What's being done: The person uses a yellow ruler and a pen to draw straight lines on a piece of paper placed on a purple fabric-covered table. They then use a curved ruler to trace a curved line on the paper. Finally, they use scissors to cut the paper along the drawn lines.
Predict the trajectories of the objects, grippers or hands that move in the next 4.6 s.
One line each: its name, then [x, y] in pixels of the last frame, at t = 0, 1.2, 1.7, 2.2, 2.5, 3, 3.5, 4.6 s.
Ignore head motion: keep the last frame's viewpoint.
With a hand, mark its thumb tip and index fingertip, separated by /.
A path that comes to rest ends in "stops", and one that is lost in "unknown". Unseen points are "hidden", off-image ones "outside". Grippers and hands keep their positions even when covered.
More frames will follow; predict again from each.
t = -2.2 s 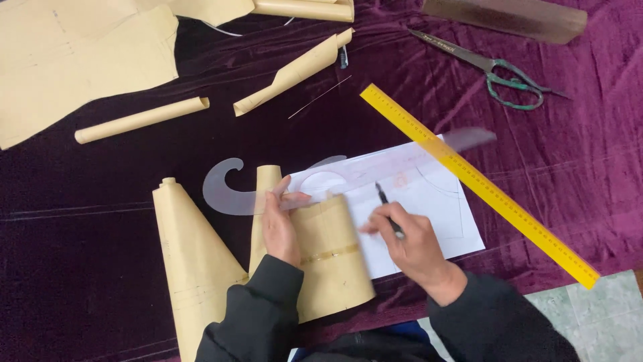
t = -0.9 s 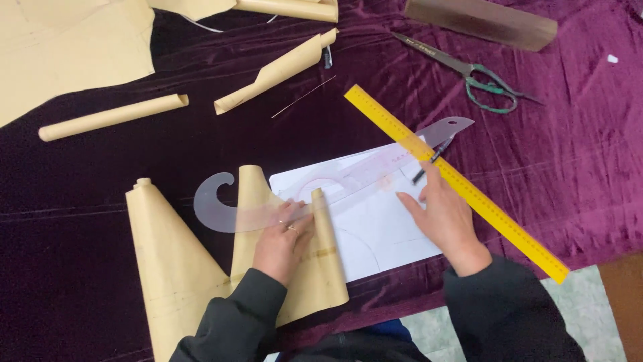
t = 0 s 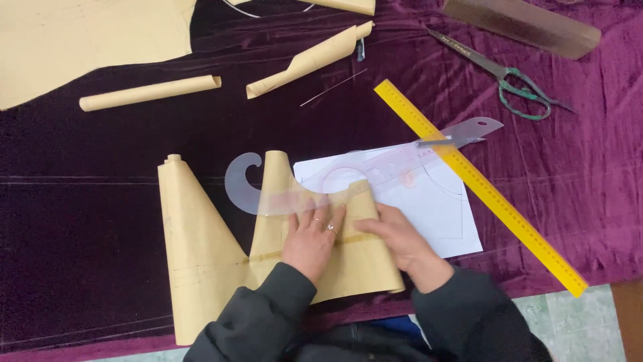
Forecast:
translucent French curve ruler: [366, 171] [366, 171] [366, 171] [371, 157] [384, 154] [437, 147] [433, 139] [409, 147]
left hand: [328, 234]/[341, 208] [383, 251]/[371, 202] [395, 253]/[374, 199] [403, 255]/[377, 198] [403, 253]/[378, 199] [398, 235]/[368, 197] [397, 237]/[351, 194] [303, 202]/[313, 183]
right hand: [349, 221]/[350, 209] [393, 203]/[391, 186] [393, 215]/[399, 216] [397, 157]/[371, 144] [405, 151]/[374, 140] [452, 156]/[427, 152] [449, 139]/[420, 142] [358, 213]/[355, 191]

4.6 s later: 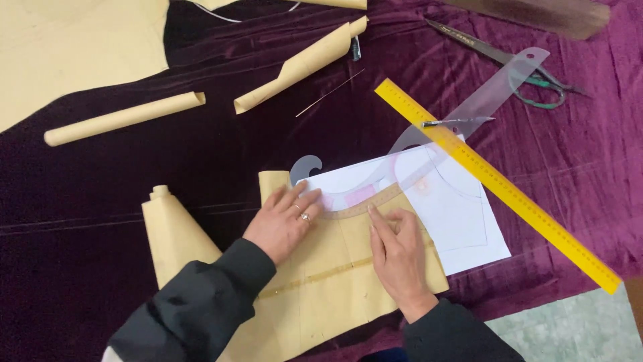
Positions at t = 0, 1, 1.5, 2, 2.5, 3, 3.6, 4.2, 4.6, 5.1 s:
left hand: [313, 221]/[322, 200] [308, 218]/[315, 209] [316, 210]/[323, 204] [308, 198]/[322, 200] [304, 198]/[326, 200] [299, 197]/[325, 200] [303, 196]/[326, 199] stops

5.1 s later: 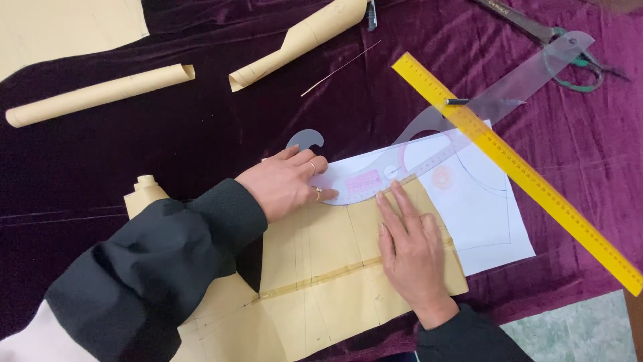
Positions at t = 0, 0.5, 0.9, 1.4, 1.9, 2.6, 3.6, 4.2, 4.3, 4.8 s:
left hand: [305, 188]/[334, 192] [353, 238]/[352, 203] [359, 248]/[360, 205] [361, 241]/[359, 202] [360, 242]/[352, 205] [365, 249]/[361, 213] [365, 250]/[364, 213] [365, 250]/[356, 209] [365, 250]/[353, 209] [361, 247]/[348, 209]

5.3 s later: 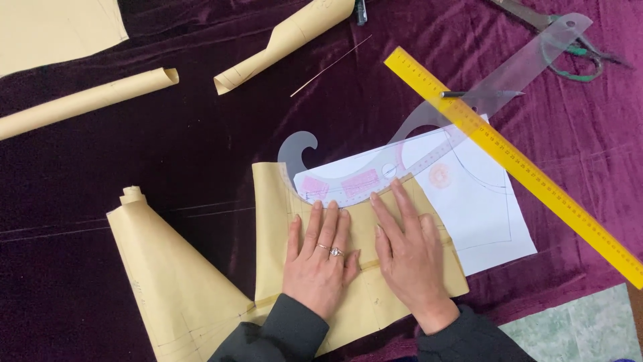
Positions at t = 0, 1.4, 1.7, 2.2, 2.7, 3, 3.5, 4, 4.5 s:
black pen: [481, 94] [481, 94] [481, 94] [481, 94] [481, 94] [481, 94] [481, 94] [448, 95] [437, 79]
left hand: [357, 247]/[346, 211] [356, 247]/[346, 211] [355, 247]/[345, 211] [344, 227]/[346, 203] [333, 198]/[349, 191] [329, 206]/[376, 184] [325, 201]/[381, 184] [337, 202]/[383, 186] [348, 199]/[385, 189]
right hand: [379, 226]/[372, 195] [378, 225]/[372, 194] [378, 225]/[372, 195] [379, 225]/[371, 196] [377, 227]/[371, 197] [376, 228]/[371, 198] [454, 185]/[446, 175] [441, 108]/[444, 91] [441, 93]/[436, 81]

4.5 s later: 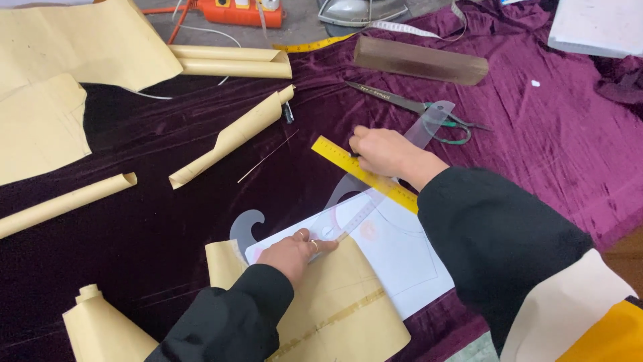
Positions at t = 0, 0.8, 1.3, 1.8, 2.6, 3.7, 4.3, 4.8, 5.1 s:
black pen: [356, 155] [389, 252] [345, 276] [332, 279] [356, 265] [374, 251] [328, 288] [296, 309] [316, 312]
right hand: [362, 164]/[357, 155] [400, 248]/[395, 250] [351, 282]/[346, 273] [337, 288]/[332, 277] [359, 273]/[355, 265] [383, 252]/[376, 249] [333, 304]/[321, 294] [309, 318]/[290, 320] [316, 318]/[310, 310]

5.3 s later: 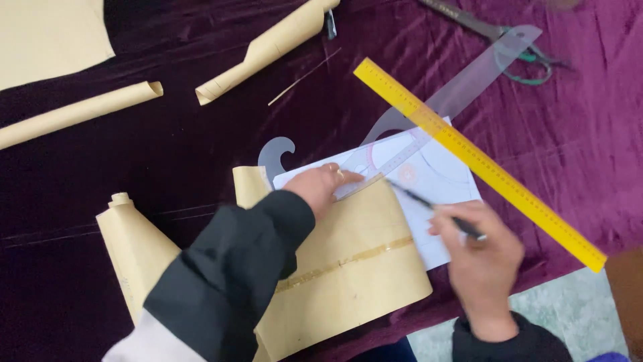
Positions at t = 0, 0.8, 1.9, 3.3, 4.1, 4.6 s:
black pen: [437, 209] [347, 77] [346, 86] stops
translucent French curve ruler: [407, 138] [408, 133] [416, 126] [428, 106] stops
left hand: [318, 191]/[360, 178] [344, 229]/[331, 203] [382, 215]/[334, 198] [393, 224]/[341, 204] [387, 222]/[343, 204] [392, 221]/[345, 201]
right hand: [437, 214]/[438, 212] [366, 88]/[380, 90] [392, 121]/[383, 120] [404, 186]/[398, 177] [394, 210]/[399, 210] [398, 217]/[410, 218]

